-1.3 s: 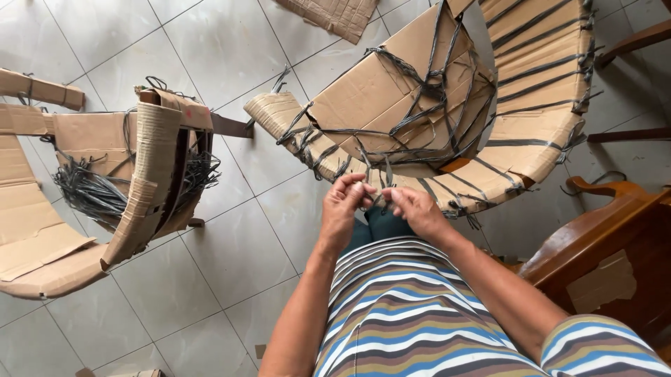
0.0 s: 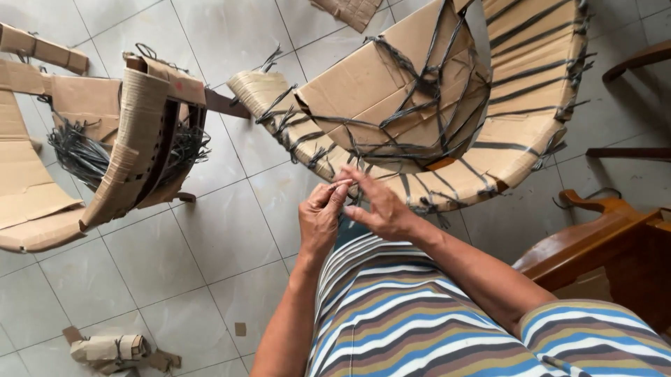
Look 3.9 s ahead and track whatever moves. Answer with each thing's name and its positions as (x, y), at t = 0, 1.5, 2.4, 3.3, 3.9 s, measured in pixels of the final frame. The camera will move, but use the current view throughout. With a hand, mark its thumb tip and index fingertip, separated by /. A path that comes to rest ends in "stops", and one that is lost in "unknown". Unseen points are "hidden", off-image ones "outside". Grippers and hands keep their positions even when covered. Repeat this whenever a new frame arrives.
black plastic twine piece: (349, 188) (360, 183) (356, 149) (358, 146) (339, 138)
left hand: (347, 184)/(350, 178) (325, 186)/(331, 183) (332, 187)/(335, 188) (325, 187)/(330, 196) (286, 190)/(293, 208)
right hand: (343, 212)/(339, 168) (394, 176)/(392, 185) (361, 145)/(360, 147) (362, 137)/(369, 139) (376, 114)/(383, 122)

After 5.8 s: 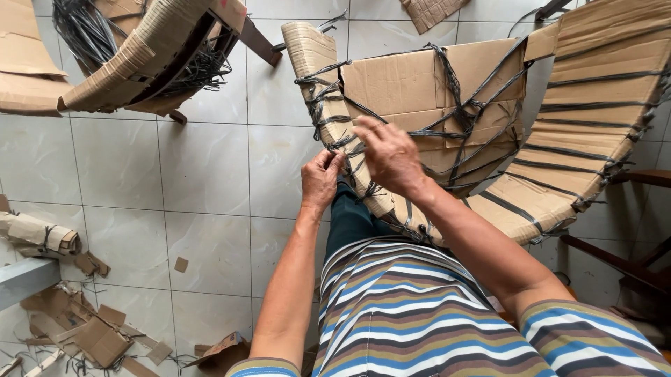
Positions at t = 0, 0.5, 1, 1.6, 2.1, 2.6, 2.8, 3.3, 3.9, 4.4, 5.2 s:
black plastic twine piece: (348, 152) (336, 156) (335, 157) (343, 163) (354, 157) (348, 151) (345, 149) (333, 146) (339, 151) (341, 159) (343, 162)
left hand: (341, 154)/(343, 158) (326, 145)/(329, 159) (329, 158)/(328, 151) (337, 166)/(339, 179) (327, 164)/(335, 168) (350, 156)/(350, 156) (350, 160)/(349, 160) (333, 148)/(331, 145) (339, 164)/(329, 145) (335, 163)/(335, 160) (335, 167)/(335, 167)
right hand: (369, 148)/(353, 130) (335, 163)/(334, 150) (342, 168)/(347, 169) (343, 159)/(341, 159) (386, 150)/(385, 152) (353, 141)/(350, 142) (349, 147)/(346, 143) (341, 158)/(339, 154) (344, 156)/(342, 155) (341, 161)/(345, 162) (345, 157)/(348, 158)

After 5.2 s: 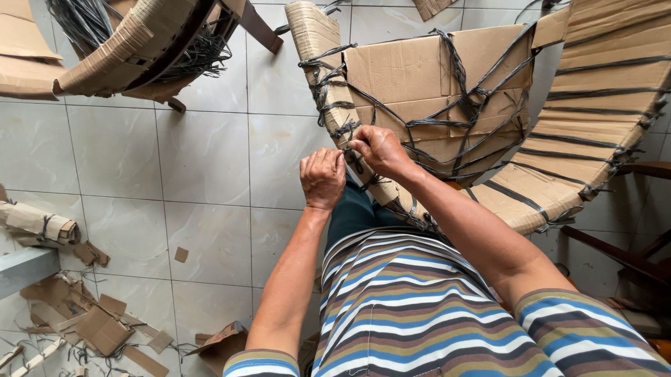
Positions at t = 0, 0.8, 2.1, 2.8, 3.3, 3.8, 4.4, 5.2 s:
black plastic twine piece: (347, 150) (344, 129) stops
black plastic twine piece: hidden hidden hidden hidden (409, 103) (397, 138) (353, 196) (409, 189)
left hand: (340, 154)/(340, 154) (350, 132)/(319, 128) (339, 136)/(312, 130) (341, 135)/(315, 130) (341, 136)/(319, 131) (359, 146)/(330, 141) (326, 161)/(350, 174) (306, 188)/(304, 208)
right hand: (350, 144)/(353, 145) (415, 173)/(413, 174) (412, 157)/(408, 147) (408, 161)/(402, 152) (429, 141)/(419, 131) (420, 201)/(410, 184) (373, 220)/(373, 220) (529, 171)/(515, 186)

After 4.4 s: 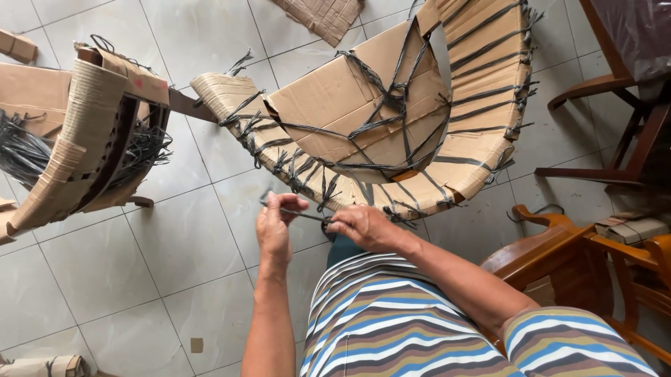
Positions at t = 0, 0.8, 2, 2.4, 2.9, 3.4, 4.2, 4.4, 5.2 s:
black plastic twine piece: (306, 215) (353, 188) (380, 156) (353, 163) (353, 181) (364, 162) (372, 204) (356, 205) (347, 207)
left hand: (269, 193)/(297, 197) (260, 224)/(266, 243) (326, 228)/(330, 237) (337, 223)/(338, 225) (341, 226)/(344, 232) (326, 234)/(332, 242) (355, 206)/(355, 205) (360, 206)/(357, 198) (352, 203)/(353, 202)
right hand: (333, 228)/(334, 229) (447, 132)/(444, 150) (397, 148)/(396, 152) (366, 161)/(365, 163) (354, 177)/(352, 184) (382, 145)/(388, 155) (378, 196)/(381, 194) (362, 208)/(364, 207) (354, 196)/(338, 193)

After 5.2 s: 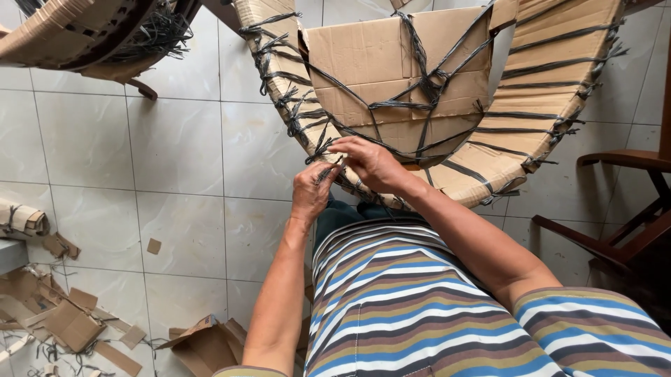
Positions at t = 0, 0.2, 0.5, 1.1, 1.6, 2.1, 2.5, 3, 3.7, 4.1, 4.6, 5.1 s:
left hand: (340, 167)/(342, 166) (340, 165)/(340, 164) (332, 159)/(332, 162) (325, 154)/(331, 169) (319, 148)/(327, 166) (322, 146)/(328, 167) (320, 149)/(321, 144) (339, 179)/(325, 174) (318, 181)/(320, 191) (311, 187)/(314, 196) (299, 160)/(303, 178) (330, 174)/(328, 181)
right hand: (345, 160)/(329, 150) (336, 160)/(337, 160) (342, 158)/(349, 161) (329, 170)/(326, 149) (329, 170)/(329, 167) (327, 172)/(328, 170) (329, 173)/(331, 174) (329, 170)/(327, 173) (328, 165)/(329, 164) (348, 154)/(351, 159) (349, 151)/(350, 158) (336, 154)/(344, 158)

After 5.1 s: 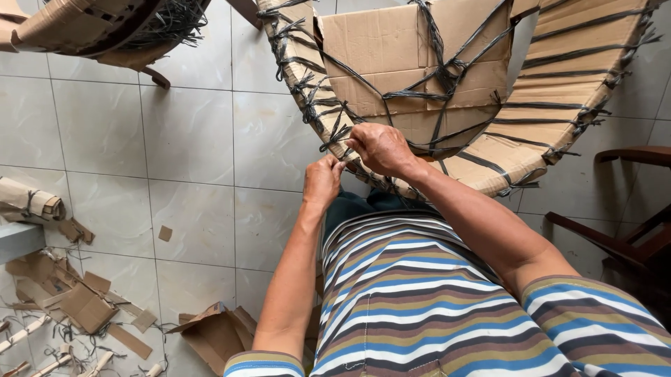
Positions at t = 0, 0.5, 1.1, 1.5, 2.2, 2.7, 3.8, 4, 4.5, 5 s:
left hand: (342, 163)/(340, 170) (334, 163)/(334, 175) (349, 154)/(348, 150) (349, 153)/(347, 154) (341, 146)/(343, 149) (339, 147)/(340, 150) (340, 159)/(327, 142) (340, 161)/(327, 143) (336, 160)/(330, 149) (337, 158)/(338, 154)
right hand: (349, 141)/(357, 146) (367, 141)/(370, 147) (347, 142)/(349, 146) (350, 149)/(340, 143) (368, 136)/(362, 130) (342, 158)/(342, 151) (343, 151)/(342, 148) (342, 155)/(342, 153) stops

